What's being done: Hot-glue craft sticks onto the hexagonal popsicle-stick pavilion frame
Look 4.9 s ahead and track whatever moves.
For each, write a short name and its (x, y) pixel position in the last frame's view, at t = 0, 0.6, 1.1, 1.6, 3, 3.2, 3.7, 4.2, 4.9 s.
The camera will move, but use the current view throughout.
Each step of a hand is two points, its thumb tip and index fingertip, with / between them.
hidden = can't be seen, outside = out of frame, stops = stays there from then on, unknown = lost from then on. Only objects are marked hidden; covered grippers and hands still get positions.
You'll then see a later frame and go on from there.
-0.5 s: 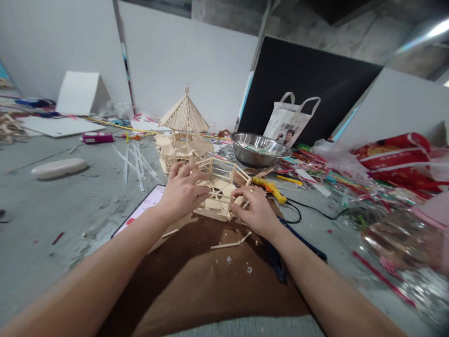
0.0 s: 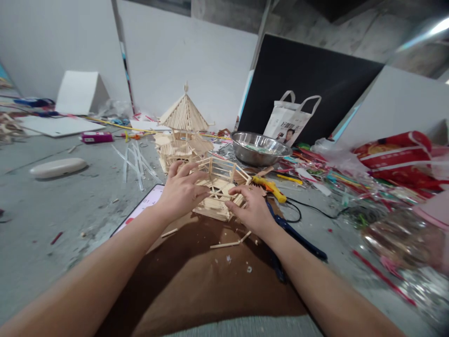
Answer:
left hand: (209, 192)/(207, 193) (226, 195)/(227, 195) (225, 194)/(226, 199) (225, 194)/(226, 199) (205, 177)/(208, 170) (186, 173)/(192, 170) (192, 194)/(196, 181) stops
right hand: (227, 201)/(230, 196) (232, 201)/(230, 196) (232, 201)/(231, 198) (232, 201)/(231, 198) (230, 203)/(231, 193) (228, 201)/(230, 191) (198, 192)/(202, 188) (202, 189)/(202, 188) (201, 189)/(202, 189)

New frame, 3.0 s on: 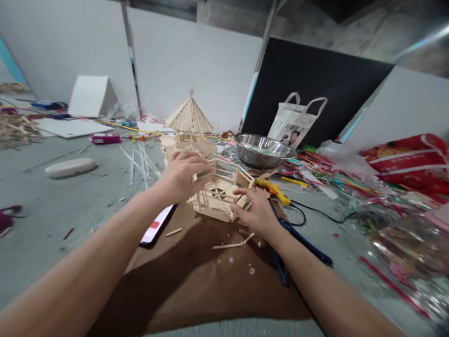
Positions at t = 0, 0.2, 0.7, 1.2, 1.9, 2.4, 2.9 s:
left hand: (209, 178)/(212, 172) (190, 175)/(196, 171) (196, 195)/(200, 182) (198, 195)/(202, 180) (198, 196)/(202, 180) (198, 196)/(201, 179) (192, 191)/(193, 184)
right hand: (233, 205)/(234, 195) (232, 202)/(233, 193) (202, 193)/(206, 189) (206, 190)/(206, 190) (205, 190)/(205, 190) (204, 190)/(206, 191) (249, 179)/(244, 179)

